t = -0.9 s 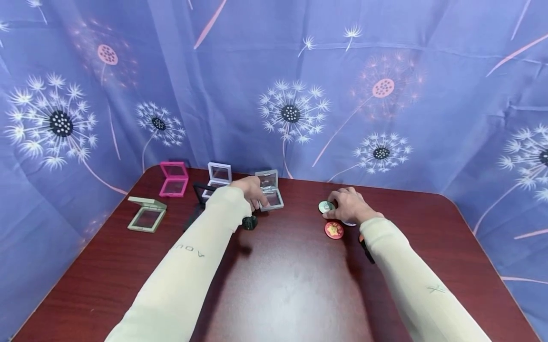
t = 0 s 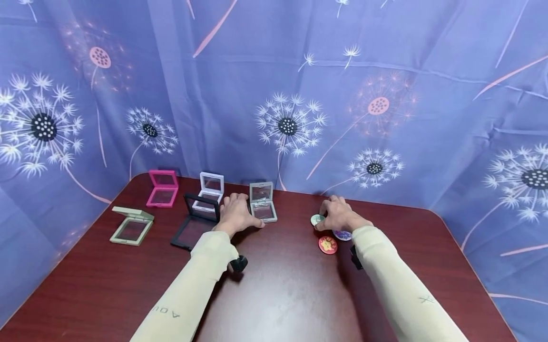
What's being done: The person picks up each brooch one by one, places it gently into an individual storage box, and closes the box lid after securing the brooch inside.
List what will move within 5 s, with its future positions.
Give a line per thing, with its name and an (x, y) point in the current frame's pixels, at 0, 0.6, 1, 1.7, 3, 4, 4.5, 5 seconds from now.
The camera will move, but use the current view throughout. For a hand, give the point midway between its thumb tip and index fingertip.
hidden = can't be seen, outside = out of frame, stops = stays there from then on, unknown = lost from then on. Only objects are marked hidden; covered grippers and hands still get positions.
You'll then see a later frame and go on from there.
pale green round brooch: (318, 220) (299, 209) (287, 203) (270, 200) (265, 205) (263, 210) stops
right hand: (321, 222) (304, 211) (291, 206) (274, 204) (269, 208) (266, 209) (274, 189) (274, 190)

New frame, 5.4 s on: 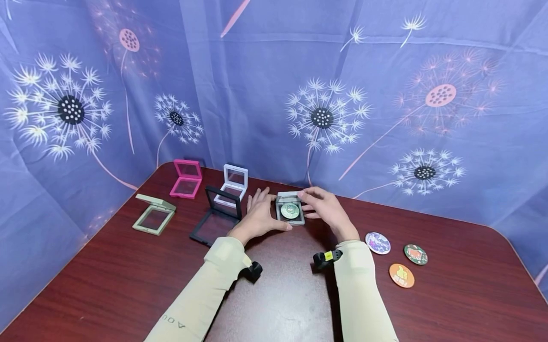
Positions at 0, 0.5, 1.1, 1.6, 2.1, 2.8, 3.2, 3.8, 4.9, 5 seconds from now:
right hand: (302, 194) (302, 201) (302, 207) (304, 208) stops

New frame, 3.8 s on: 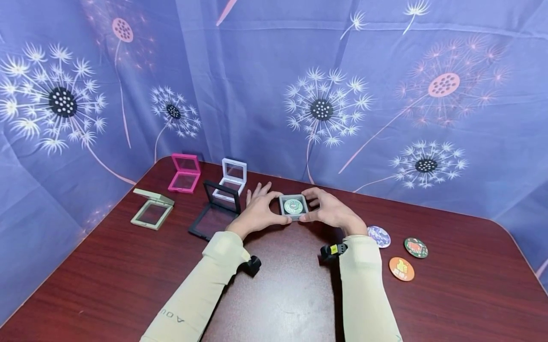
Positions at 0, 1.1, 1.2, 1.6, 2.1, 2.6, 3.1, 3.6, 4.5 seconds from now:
grey hinged display box: (294, 207) (293, 207) (293, 207) (293, 208) (294, 207) (298, 206) (310, 205) (325, 205) (349, 207)
pale green round brooch: (294, 206) (293, 206) (293, 206) (293, 207) (294, 207) (298, 205) (310, 204) (325, 204) (349, 206)
right hand: (304, 205) (304, 206) (304, 206) (303, 206) (301, 206) (305, 204) (317, 204) (332, 205) (357, 207)

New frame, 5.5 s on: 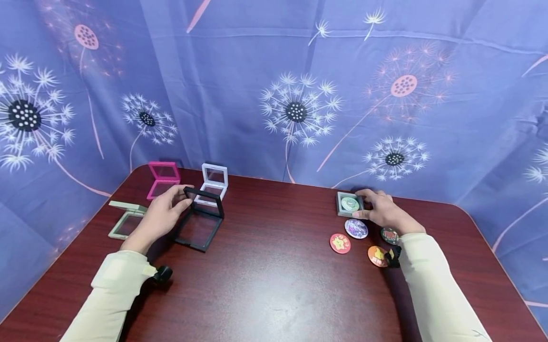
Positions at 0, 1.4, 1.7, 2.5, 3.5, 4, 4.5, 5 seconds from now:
grey hinged display box: (349, 204) (372, 207) (374, 208) (379, 206) stops
pale green round brooch: (349, 203) (372, 207) (374, 208) (379, 206) stops
black hinged display box: (200, 220) (201, 222) (204, 220) (222, 218) (246, 220) (257, 218) stops
left hand: (193, 195) (195, 203) (198, 201) (213, 202) (235, 204) (242, 205) (247, 214) (247, 224)
right hand: (357, 204) (381, 207) (383, 208) (389, 207) (375, 210) (364, 219) (361, 225) (360, 227)

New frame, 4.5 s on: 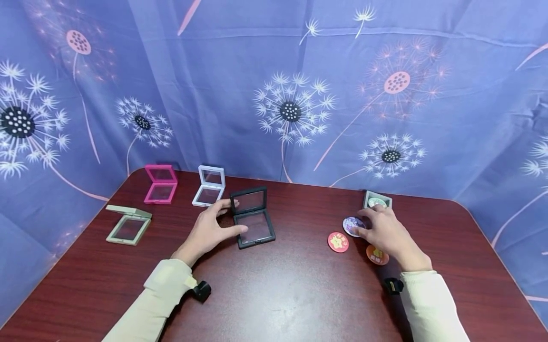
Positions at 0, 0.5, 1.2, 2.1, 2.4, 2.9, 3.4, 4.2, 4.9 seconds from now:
purple round brooch: (354, 226) (354, 226) (355, 225) (341, 219) (325, 220) (301, 223) (279, 222) (263, 221) (258, 224)
left hand: (244, 215) (244, 225) stops
right hand: (359, 223) (357, 225) (357, 228) (345, 223) (329, 224) (304, 227) (284, 226) (267, 224) (263, 228)

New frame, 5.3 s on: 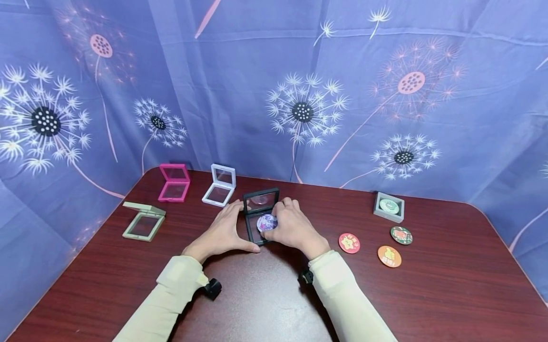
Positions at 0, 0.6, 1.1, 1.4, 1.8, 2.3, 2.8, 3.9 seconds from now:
right hand: (272, 227) (271, 227) (280, 210) (281, 203) (281, 200) (282, 203) (281, 205) (281, 218)

